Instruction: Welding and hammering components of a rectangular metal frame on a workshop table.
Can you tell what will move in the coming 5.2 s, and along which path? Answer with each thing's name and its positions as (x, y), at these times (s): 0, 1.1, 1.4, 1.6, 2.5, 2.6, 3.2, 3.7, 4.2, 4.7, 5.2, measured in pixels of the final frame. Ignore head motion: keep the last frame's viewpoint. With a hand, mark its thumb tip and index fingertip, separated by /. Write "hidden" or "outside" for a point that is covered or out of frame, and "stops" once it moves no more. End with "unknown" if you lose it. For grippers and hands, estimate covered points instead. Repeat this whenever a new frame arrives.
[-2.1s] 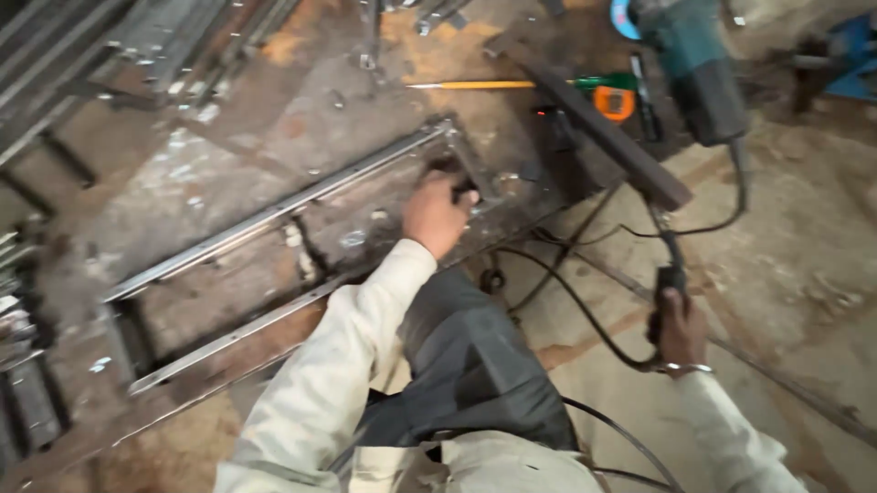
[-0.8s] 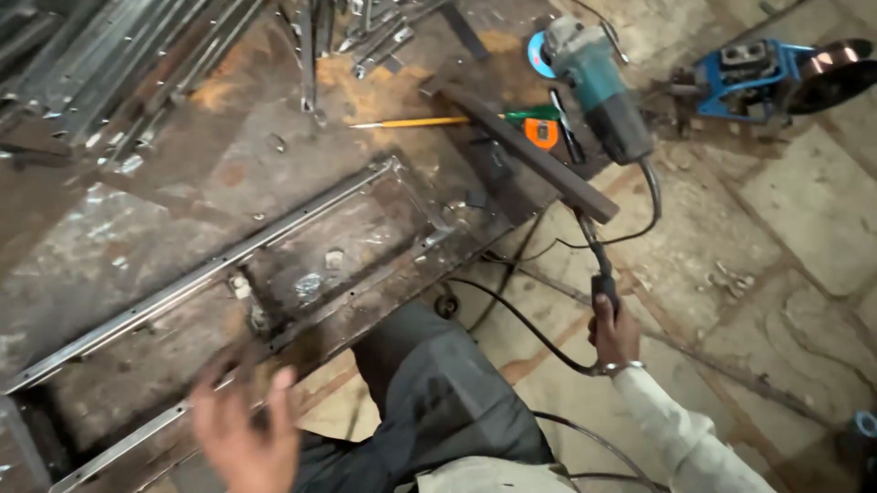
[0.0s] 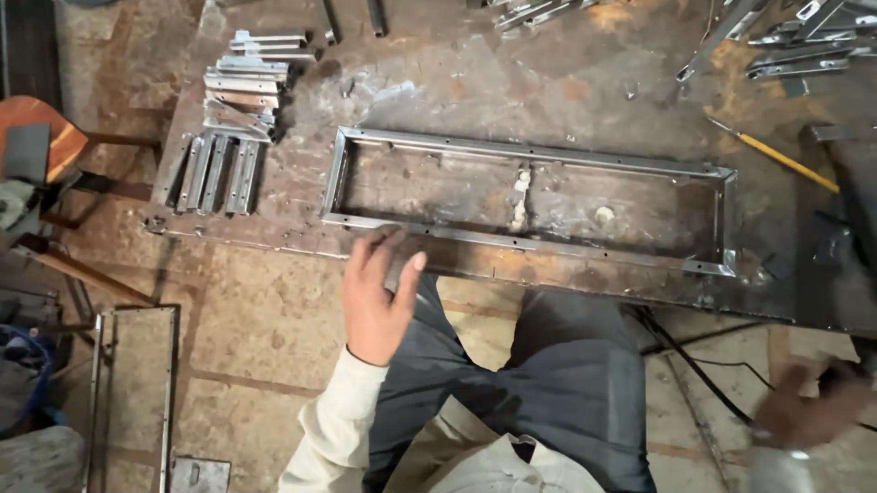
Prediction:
short steel bar with holes: (248, 177) (248, 177) (255, 194) (283, 204) (543, 267) (549, 261) (557, 176) (556, 176) (555, 170) stops
left hand: (422, 256)/(407, 229) (258, 225)/(236, 228) (264, 227)/(239, 235) (276, 239)/(259, 247) (523, 322)/(504, 299) (535, 317)/(517, 293) (506, 226)/(491, 211) (508, 225)/(494, 212) (537, 214)/(509, 215) (541, 219)/(513, 218) (541, 220)/(516, 217)
right hand: (796, 372)/(812, 373) (584, 314)/(587, 294) (554, 321)/(556, 298) (542, 322)/(544, 301) (529, 295)/(526, 275) (545, 276)/(542, 271) (555, 184)/(553, 174) (554, 177)/(556, 167) (550, 171)/(553, 164) (551, 171)/(554, 166) (540, 190)/(553, 190)

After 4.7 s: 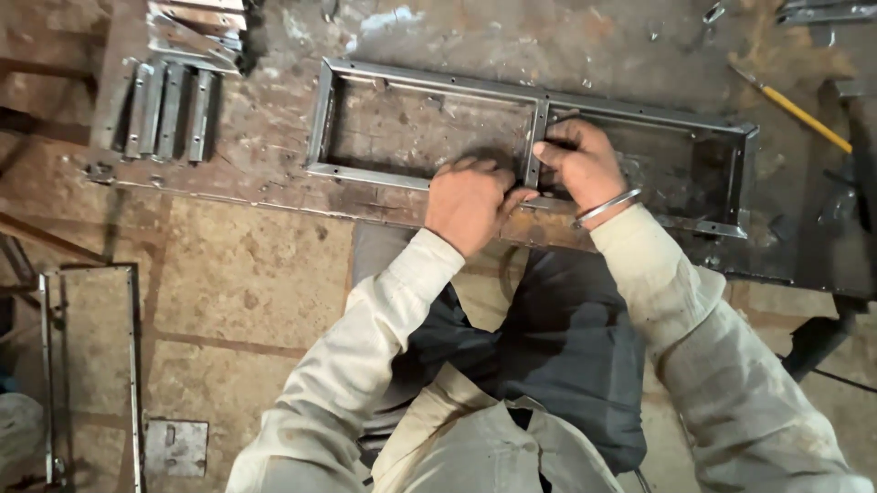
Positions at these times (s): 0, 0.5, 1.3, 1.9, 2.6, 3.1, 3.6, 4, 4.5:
short steel bar with holes: (536, 144) (540, 140) (539, 143) (536, 145) (529, 143) (540, 156) (533, 176) (517, 174) (523, 180)
hammer with square steel handle: (863, 178) (863, 178) (863, 178) (863, 178) (863, 178) (863, 178) (771, 331) (574, 328) (594, 342)
left hand: (536, 193)/(504, 191) (535, 195)/(506, 190) (521, 186)/(512, 177) (537, 194)/(505, 193) (533, 192)/(503, 185) (536, 200)/(497, 190) (544, 179)/(504, 168) (540, 181)/(499, 174) (548, 181)/(506, 183)
right hand: (541, 145)/(543, 140) (528, 164)/(540, 165) (529, 158)/(537, 166) (527, 158)/(540, 171) (516, 155)/(528, 163) (846, 205)/outside (734, 329)/(743, 326) (588, 338)/(609, 322) (602, 341)/(620, 321)

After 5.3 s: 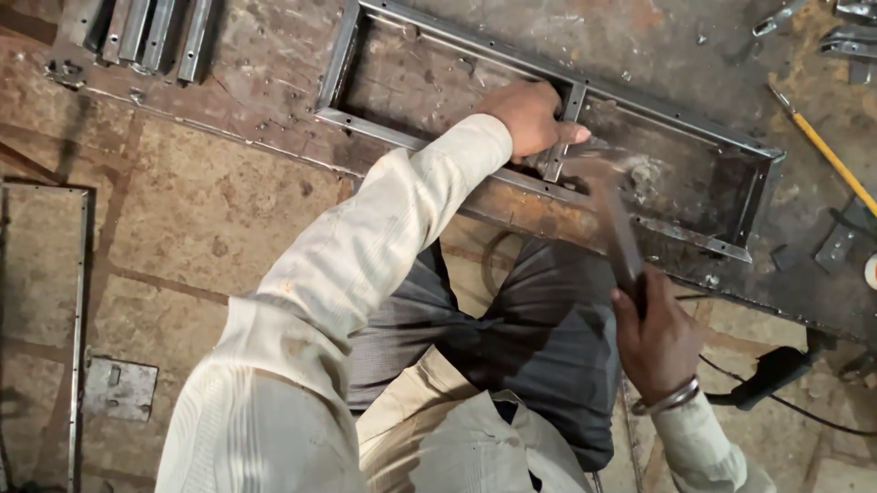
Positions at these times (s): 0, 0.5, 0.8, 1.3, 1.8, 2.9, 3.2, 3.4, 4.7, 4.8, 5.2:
hammer with square steel handle: (626, 267) (643, 262) (649, 203) (635, 208) (642, 208) (651, 265) (637, 277) (637, 272) (752, 274) (836, 252) (854, 242)
left hand: (588, 135)/(543, 134) (581, 149)/(532, 139) (572, 166)/(525, 154) (570, 165)/(527, 155) (571, 165)/(531, 153) (539, 149)/(537, 140) (538, 159)/(540, 150) (539, 158)/(539, 150) (539, 153)/(541, 144) (546, 155)/(543, 148) (575, 209)/(584, 154)
right hand: (617, 291)/(641, 265) (634, 285)/(648, 269) (639, 238)/(670, 198) (630, 237)/(660, 193) (626, 241)/(659, 202) (639, 274)/(627, 271) (629, 275)/(611, 271) (621, 276)/(610, 282) (757, 278)/(741, 281) (811, 268)/(824, 258) (816, 270)/(857, 248)

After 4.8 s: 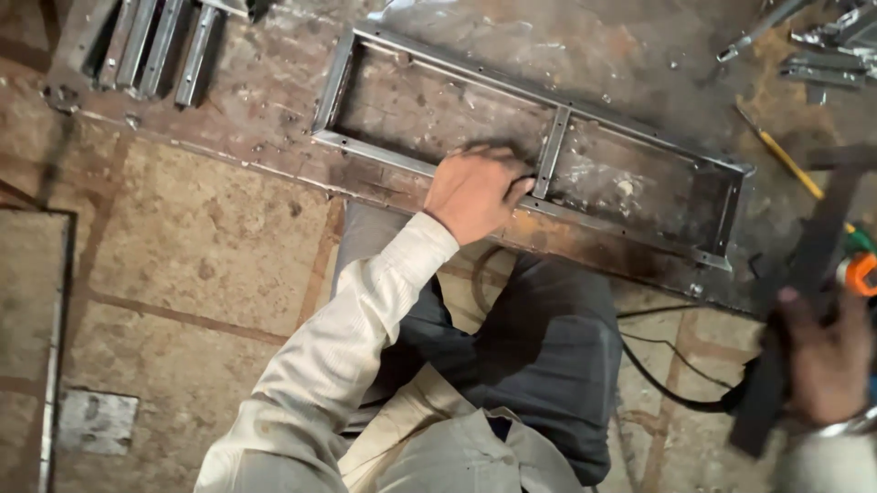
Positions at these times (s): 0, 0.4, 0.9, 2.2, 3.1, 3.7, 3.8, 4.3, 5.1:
short steel bar with holes: (551, 152) (551, 152) (551, 152) (569, 153) (565, 157) (576, 143) stops
hammer with square steel handle: (804, 290) (812, 269) hidden (639, 291) (648, 231) (639, 301) (633, 293) (622, 289) (639, 288)
left hand: (528, 187)/(525, 179) (557, 240)/(565, 187) (575, 182)/(557, 147) (591, 138)/(558, 130) (576, 187)/(537, 181) (589, 134)/(550, 133) (604, 124)/(560, 110) (606, 126)/(572, 109) (600, 130)/(567, 114)
right hand: (783, 296)/(795, 286) (790, 291)/(828, 271) unknown

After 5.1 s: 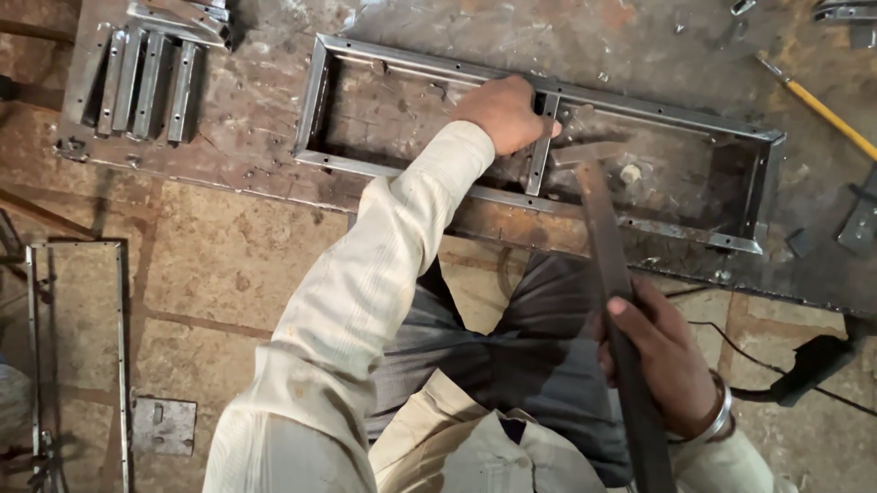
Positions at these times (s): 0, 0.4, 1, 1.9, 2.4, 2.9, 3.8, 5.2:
black welding torch: (819, 359) (819, 359) (819, 359) (819, 359) (819, 359) (819, 359) (819, 359) (819, 319)
short steel bar with holes: (541, 145) (544, 147) (496, 135) stops
hammer with square steel handle: (617, 294) (605, 291) (603, 282) (622, 290) (637, 321) (699, 287) (764, 187) (764, 187)
left hand: (557, 129)/(525, 115) (558, 131)/(524, 116) (495, 208)/(489, 158) (505, 231)/(492, 174) (522, 157)/(501, 90) (499, 142)/(473, 80) (503, 157)/(486, 106) (654, 243)/(681, 196)
right hand: (616, 301)/(601, 289) (608, 308)/(597, 286) (597, 314)/(609, 269) (612, 323)/(628, 284) (624, 350)/(641, 321) (677, 305)/(721, 276) (660, 316)/(692, 295) (744, 335)/(789, 342)

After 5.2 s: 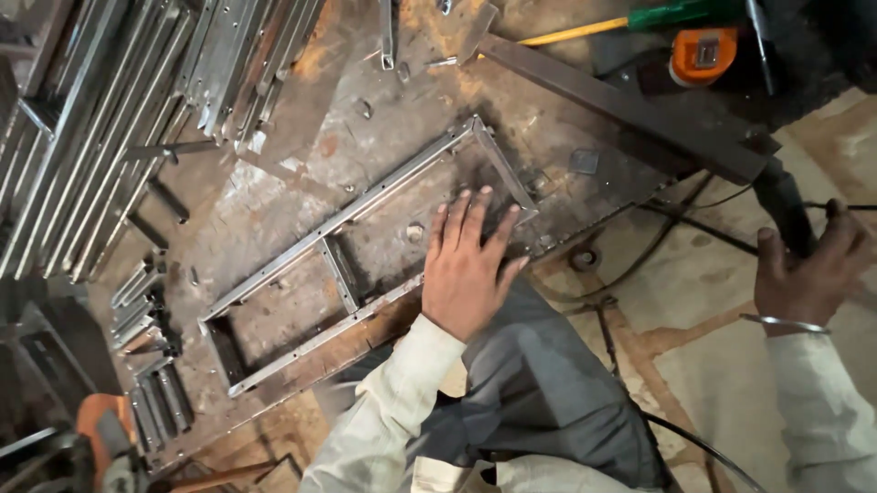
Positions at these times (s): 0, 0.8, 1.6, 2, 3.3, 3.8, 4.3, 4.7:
black welding torch: (787, 212) (783, 211) (625, 323) (616, 319) (622, 325) (646, 332) (642, 335) (633, 332)
left hand: (524, 260)/(514, 206) (513, 254)/(504, 205) (509, 243)/(496, 224) (509, 246)/(495, 225) (517, 248)/(515, 218) (544, 262)/(540, 209) (552, 262)/(546, 207) (518, 185)/(543, 160)
right hand: (769, 237)/(827, 220) (762, 242)/(774, 233) (627, 348)/(629, 315) (631, 348)/(626, 320) (643, 358)/(643, 331) (652, 361)/(645, 341) (649, 360)/(642, 338) (638, 358)/(638, 327)

